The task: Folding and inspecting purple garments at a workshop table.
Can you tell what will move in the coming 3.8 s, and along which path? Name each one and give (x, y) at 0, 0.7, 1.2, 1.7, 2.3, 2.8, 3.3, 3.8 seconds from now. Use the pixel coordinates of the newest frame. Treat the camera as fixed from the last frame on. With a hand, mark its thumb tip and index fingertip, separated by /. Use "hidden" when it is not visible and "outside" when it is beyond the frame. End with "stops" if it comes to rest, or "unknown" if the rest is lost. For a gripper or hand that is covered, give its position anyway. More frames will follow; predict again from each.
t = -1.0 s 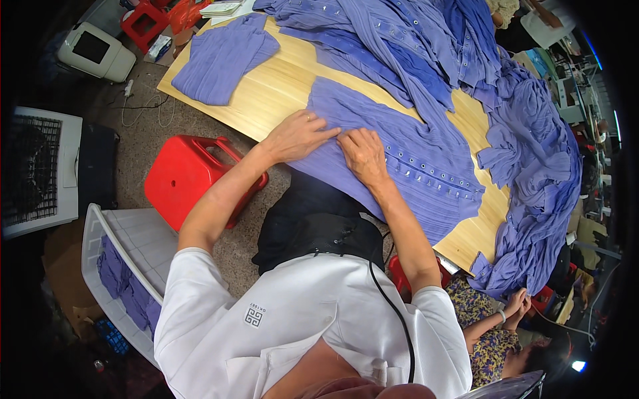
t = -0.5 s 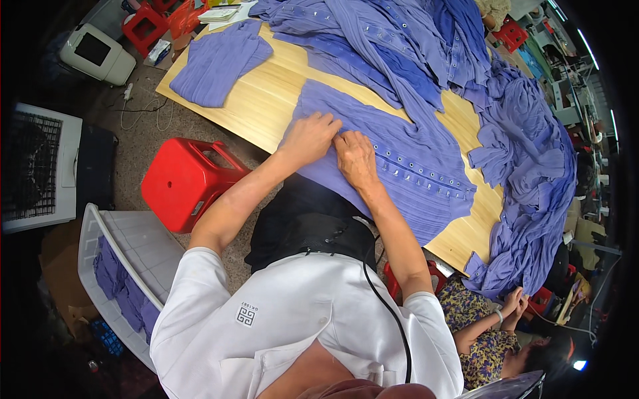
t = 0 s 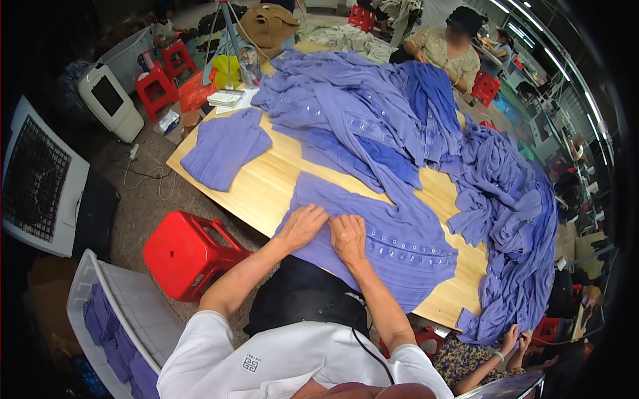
left hand: (320, 222)/(325, 217) (321, 221)/(324, 218) (321, 219)/(323, 216) (321, 217)/(321, 215) (315, 234)/(321, 223) (328, 223)/(331, 217) (331, 224)/(334, 221) (328, 235)/(333, 226)
right hand: (331, 224)/(332, 221) (330, 227)/(331, 224) (327, 224)/(330, 222) (328, 223)/(330, 220) (337, 239)/(338, 231) (338, 235)/(336, 230) (339, 228)/(341, 226) (343, 246)/(343, 239)

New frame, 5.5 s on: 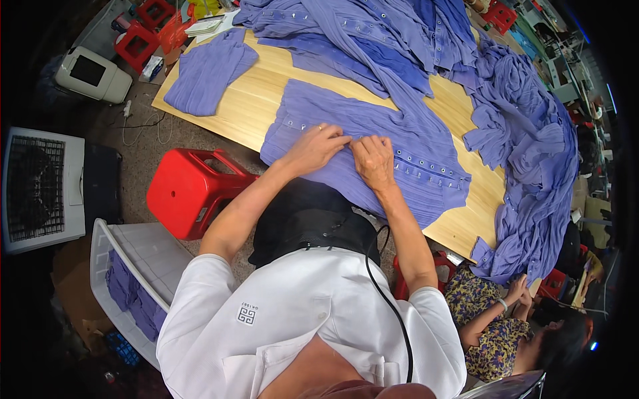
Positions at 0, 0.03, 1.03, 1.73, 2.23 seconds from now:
left hand: (341, 146)/(346, 138) (340, 148)/(345, 139) (350, 141)/(355, 133) (355, 142)/(359, 136) (358, 141)/(361, 136)
right hand: (355, 149)/(354, 147) (355, 152)/(354, 149) (363, 149)/(362, 145) (365, 147)/(367, 147) (367, 142)/(368, 140)

